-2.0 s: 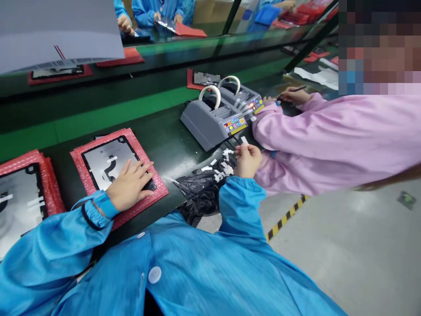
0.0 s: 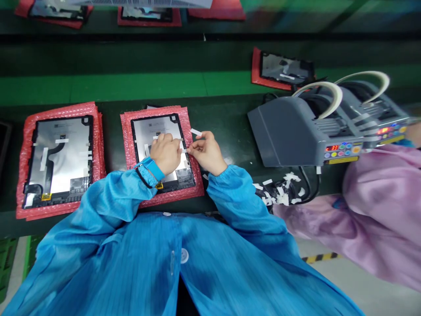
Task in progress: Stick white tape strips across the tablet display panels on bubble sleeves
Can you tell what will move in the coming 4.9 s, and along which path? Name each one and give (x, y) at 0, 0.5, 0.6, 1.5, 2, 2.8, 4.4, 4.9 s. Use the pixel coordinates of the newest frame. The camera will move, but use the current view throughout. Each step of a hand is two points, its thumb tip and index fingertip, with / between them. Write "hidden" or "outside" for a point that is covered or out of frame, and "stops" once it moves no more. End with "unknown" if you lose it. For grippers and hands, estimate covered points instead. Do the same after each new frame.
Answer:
tablet display panel on red bubble sleeve: (161, 154) (161, 154) (161, 154) (161, 154) (161, 154) (160, 158) (72, 160) (63, 158)
tablet display panel on red bubble sleeve: (285, 70) (285, 70) (285, 70) (285, 70) (285, 70) (285, 70) (285, 70) (207, 74)
white tape strip: (196, 133) (194, 133) (196, 133) (182, 145) (181, 146) hidden hidden hidden
left hand: (180, 149)/(178, 153) (178, 151)/(175, 153) (175, 144)/(173, 144) (178, 144)/(175, 149) (177, 145)/(174, 144) (124, 159)/(127, 159) (20, 162)/(29, 164) unknown
right hand: (186, 150)/(198, 139) (185, 152)/(196, 139) (188, 148)/(198, 140) (185, 144)/(188, 147) (181, 148)/(197, 151) (170, 150)/(177, 140) (85, 158)/(90, 150) (217, 67)/(234, 59)

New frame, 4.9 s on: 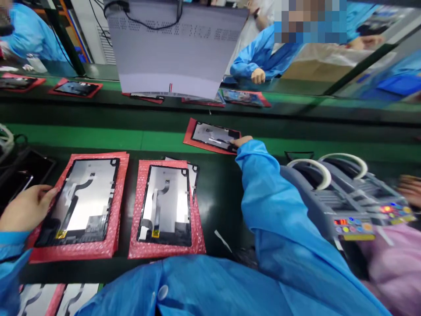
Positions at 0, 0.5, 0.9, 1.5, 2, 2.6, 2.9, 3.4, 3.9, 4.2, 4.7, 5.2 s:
tablet display panel on red bubble sleeve: (214, 137) (199, 134) (187, 196) (167, 205) stops
white tape strip: hidden hidden hidden hidden hidden hidden hidden hidden hidden (364, 256) (384, 256) (238, 204)
right hand: (223, 136)/(236, 134) (218, 135)/(221, 134) (195, 218)/(198, 217) (346, 258)/(333, 267) unknown

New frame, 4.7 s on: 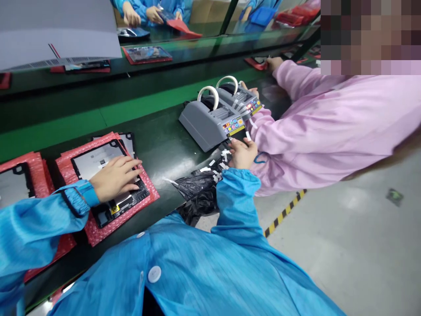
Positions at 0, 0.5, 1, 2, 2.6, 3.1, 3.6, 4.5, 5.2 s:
tablet display panel on red bubble sleeve: (109, 180) (109, 180) (109, 180) (109, 180) (109, 180) (109, 180) (109, 180) (109, 180) (103, 189)
white tape strip: (248, 136) (148, 147) (130, 147) (133, 153) (128, 160) (129, 165) (129, 167) (29, 200) (29, 200)
white tape strip: hidden (144, 168) (129, 166) (133, 170) (127, 172) stops
left hand: (139, 185)/(142, 174) (144, 167)/(140, 166) (127, 167)/(123, 173) (128, 171)/(126, 174) (124, 161)/(123, 166) (125, 165)/(124, 170) (125, 167)/(126, 171) (109, 172)/(112, 165) (74, 213)/(80, 196)
right hand: (234, 138)/(245, 142) (143, 167)/(157, 152) (127, 165)/(138, 151) (133, 170)/(140, 156) (129, 163)/(135, 161) (133, 164)/(134, 165) (134, 166)/(135, 167) (132, 169)/(133, 168) (107, 178)/(105, 163)

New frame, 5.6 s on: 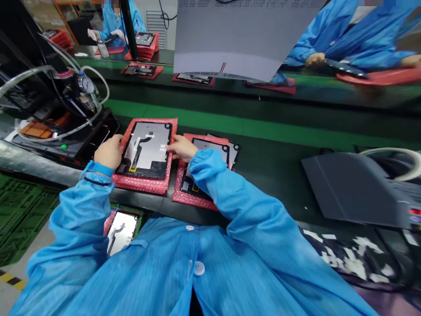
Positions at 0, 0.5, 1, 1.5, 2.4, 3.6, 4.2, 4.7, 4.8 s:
white tape strip: hidden hidden outside (231, 158) (211, 153) stops
white tape strip: hidden hidden hidden hidden hidden outside (294, 177) (255, 162) (253, 162)
white tape strip: hidden hidden hidden hidden hidden hidden (267, 188) (238, 175) (235, 174)
right hand: (166, 150)/(165, 139) (385, 233)/(390, 242) outside (230, 156)/(232, 163) (213, 154)/(215, 153) outside (276, 189)/(295, 186) (244, 173)/(257, 169) (241, 172)/(254, 167)

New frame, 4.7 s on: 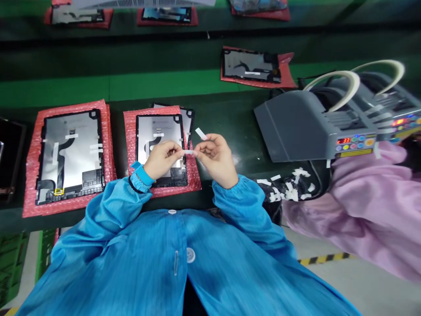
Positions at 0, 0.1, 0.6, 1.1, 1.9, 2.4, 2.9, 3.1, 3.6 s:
white tape strip: (201, 133) (199, 133) (192, 134) (191, 136) (183, 145) (181, 145) stops
white tape strip: (188, 152) (187, 151) (182, 151) stops
left hand: (186, 151)/(179, 157) (185, 150)/(178, 156) (178, 149)/(174, 154) (178, 151)/(175, 156) (176, 143)/(173, 149) (175, 143)/(172, 147) (175, 145)/(172, 146) (175, 144)/(173, 144) (133, 156)/(126, 154)
right hand: (191, 151)/(204, 140) (189, 149)/(202, 139) (184, 150)/(196, 139) (185, 151)/(193, 139) (185, 146)/(188, 146) (184, 145)/(185, 148) (189, 147)/(186, 146) (188, 162)/(179, 149) (185, 142)/(183, 140)

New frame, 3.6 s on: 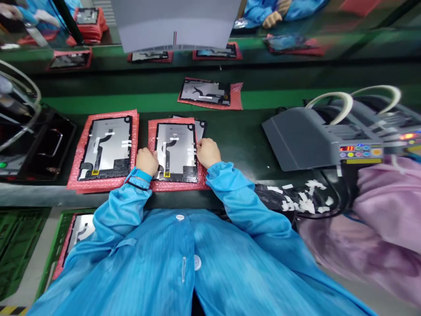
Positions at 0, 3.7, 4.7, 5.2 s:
tablet display panel on red bubble sleeve: (176, 153) (103, 148) stops
tablet display panel on red bubble sleeve: (207, 93) (196, 134) (190, 148) (193, 144)
tablet display panel on red bubble sleeve: hidden (277, 82) (277, 82) (255, 71)
left hand: (153, 153)/(147, 152) (160, 126)/(171, 131) (174, 145)/(165, 130) (173, 144)/(167, 133)
right hand: (199, 146)/(197, 145) (213, 155)/(210, 155) (210, 152)/(211, 145) unknown

